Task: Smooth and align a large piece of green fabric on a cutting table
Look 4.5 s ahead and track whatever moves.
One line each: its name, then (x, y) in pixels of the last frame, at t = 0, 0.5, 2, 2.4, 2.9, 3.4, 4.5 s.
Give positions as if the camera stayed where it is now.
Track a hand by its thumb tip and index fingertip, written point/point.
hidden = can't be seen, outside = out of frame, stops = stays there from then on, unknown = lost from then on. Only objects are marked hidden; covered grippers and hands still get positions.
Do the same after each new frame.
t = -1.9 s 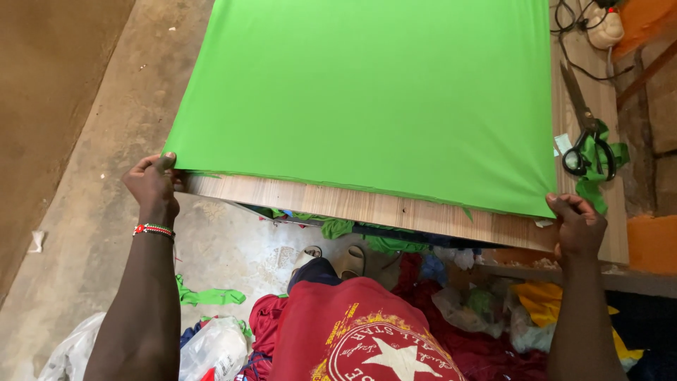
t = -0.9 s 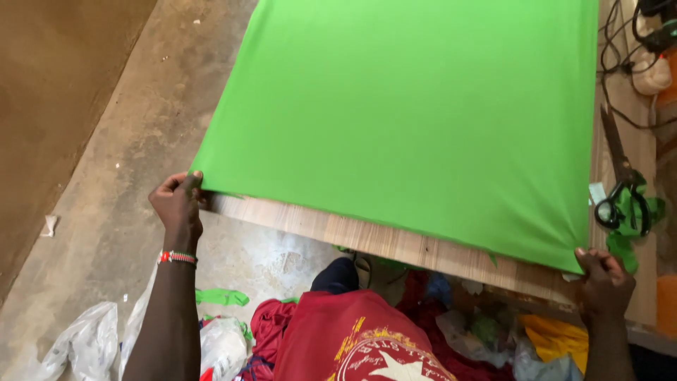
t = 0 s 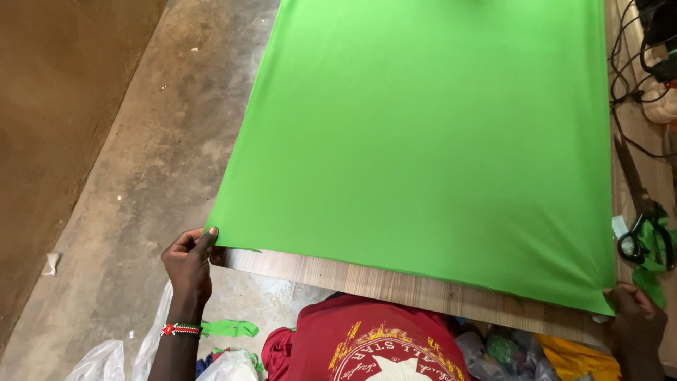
left hand: (213, 229)/(213, 233) (218, 228)/(213, 226) (223, 216)/(268, 197) (278, 199)/(269, 196) (295, 172)/(262, 137) (289, 158)/(339, 139) (367, 172)/(350, 178)
right hand: (603, 304)/(604, 289) (614, 291)/(611, 288) (580, 278)/(547, 241) (511, 230)/(550, 258) (498, 235)/(530, 247) (496, 237)/(541, 223) (449, 188)/(493, 205)

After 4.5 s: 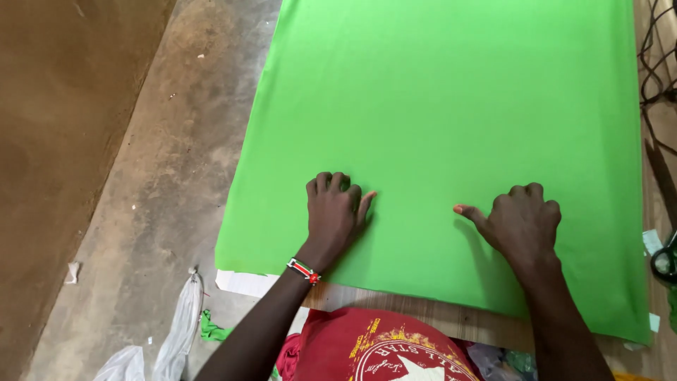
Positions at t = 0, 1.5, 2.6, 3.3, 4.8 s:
left hand: (373, 194)/(355, 199) (356, 221)/(305, 178) (345, 209)/(304, 181) (434, 185)/(409, 132) (419, 174)/(409, 135)
right hand: (461, 207)/(509, 224) (466, 223)/(523, 190) (514, 236)/(574, 218) (514, 238)/(573, 219) (404, 174)/(433, 143)

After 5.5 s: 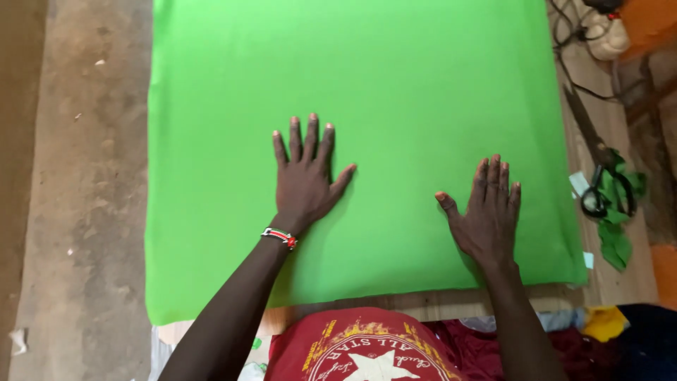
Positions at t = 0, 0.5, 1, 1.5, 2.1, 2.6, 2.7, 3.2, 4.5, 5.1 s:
left hand: (356, 167)/(331, 127) (356, 168)/(332, 127) (354, 168)/(329, 125) (355, 169)/(329, 126) (358, 170)/(331, 127) (357, 169)/(332, 128) (358, 170)/(332, 129) (355, 166)/(331, 126) (0, 350)/(20, 339) outside
right hand: (436, 195)/(481, 162) (490, 207)/(542, 187) (495, 207)/(550, 188) (494, 207)/(549, 188) (344, 199)/(372, 157) (331, 202)/(359, 161) (331, 202)/(359, 161) (330, 198)/(357, 158) (70, 328)/(85, 310) outside

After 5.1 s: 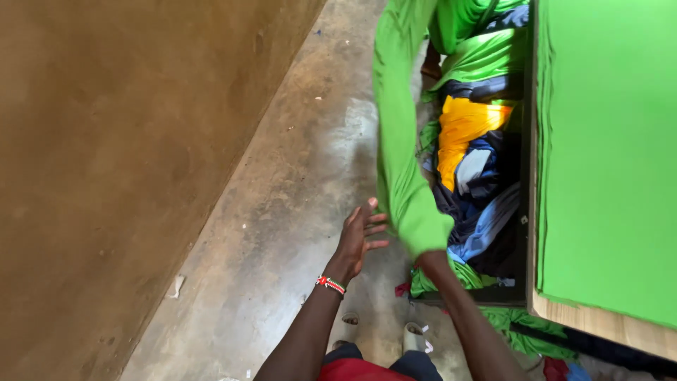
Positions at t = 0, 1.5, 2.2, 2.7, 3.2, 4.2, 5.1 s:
green fabric sheet: (402, 111) (451, 168) (428, 159) (451, 158) (438, 154) (443, 172) (451, 166)
left hand: (382, 199)/(381, 202) (404, 245)/(409, 263) (424, 254)/(419, 250) (407, 252)/(404, 255) (424, 242)/(424, 243) (406, 258)/(400, 251) (439, 260)/(431, 255)
right hand: (417, 235)/(407, 217) (467, 290)/(464, 303) (441, 301)/(448, 317) (435, 294)/(440, 306) (431, 293)/(438, 302) (485, 274)/(476, 275) (472, 276)/(473, 276)

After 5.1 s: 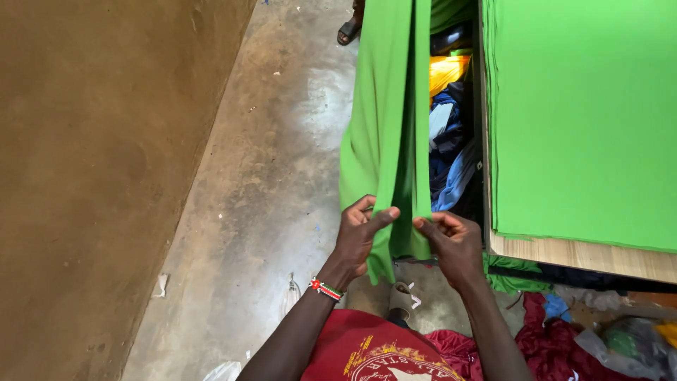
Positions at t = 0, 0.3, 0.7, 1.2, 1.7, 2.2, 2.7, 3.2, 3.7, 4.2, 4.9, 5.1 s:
green fabric sheet: (386, 116) (388, 111) (400, 107) (407, 124) (392, 135) (385, 139) (386, 129) (368, 130) (373, 135) (381, 133) (389, 106) (398, 98)
left hand: (384, 211)/(377, 208) (405, 216)/(398, 216) (398, 216)/(388, 218) (406, 235)/(388, 246) (389, 243)/(392, 242) (389, 237)/(391, 239) (387, 237)/(389, 241) (387, 239)/(388, 245) (377, 238)/(381, 246) (387, 231)/(389, 239) (399, 215)/(390, 216) (403, 206)/(398, 209)
right hand: (416, 221)/(419, 222) (403, 227)/(409, 225) (406, 231)/(413, 229) (401, 258)/(407, 257) (399, 261)/(403, 255) (393, 254)/(400, 250) (394, 254)/(397, 246) (386, 255)/(391, 249) (382, 257)/(385, 249) (401, 245)/(394, 233) (400, 196)/(398, 197) (406, 192)/(403, 193)

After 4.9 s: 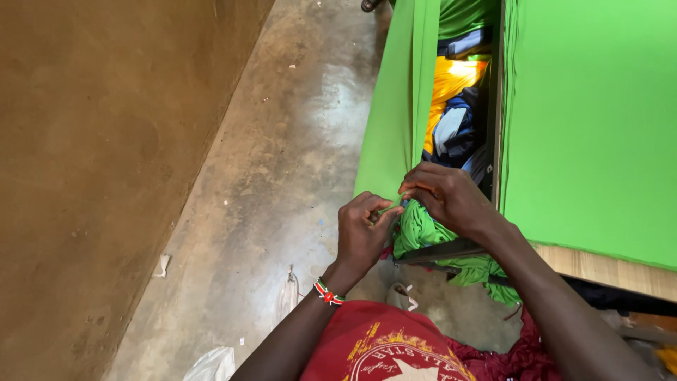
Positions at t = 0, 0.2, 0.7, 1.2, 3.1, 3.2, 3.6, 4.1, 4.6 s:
green fabric sheet: (400, 101) (410, 94) (398, 97) (394, 113) (283, 32) (322, 41) (515, 98) (663, 109) outside
left hand: (402, 209)/(393, 210) (406, 201)/(401, 203) (400, 192)/(396, 198) (410, 214)/(404, 219) unknown
right hand: (404, 190)/(402, 191) (410, 187)/(407, 188) (388, 212)/(406, 176) (403, 223)/(408, 246) (512, 171)/(513, 167) (555, 169)/(548, 171) outside outside outside

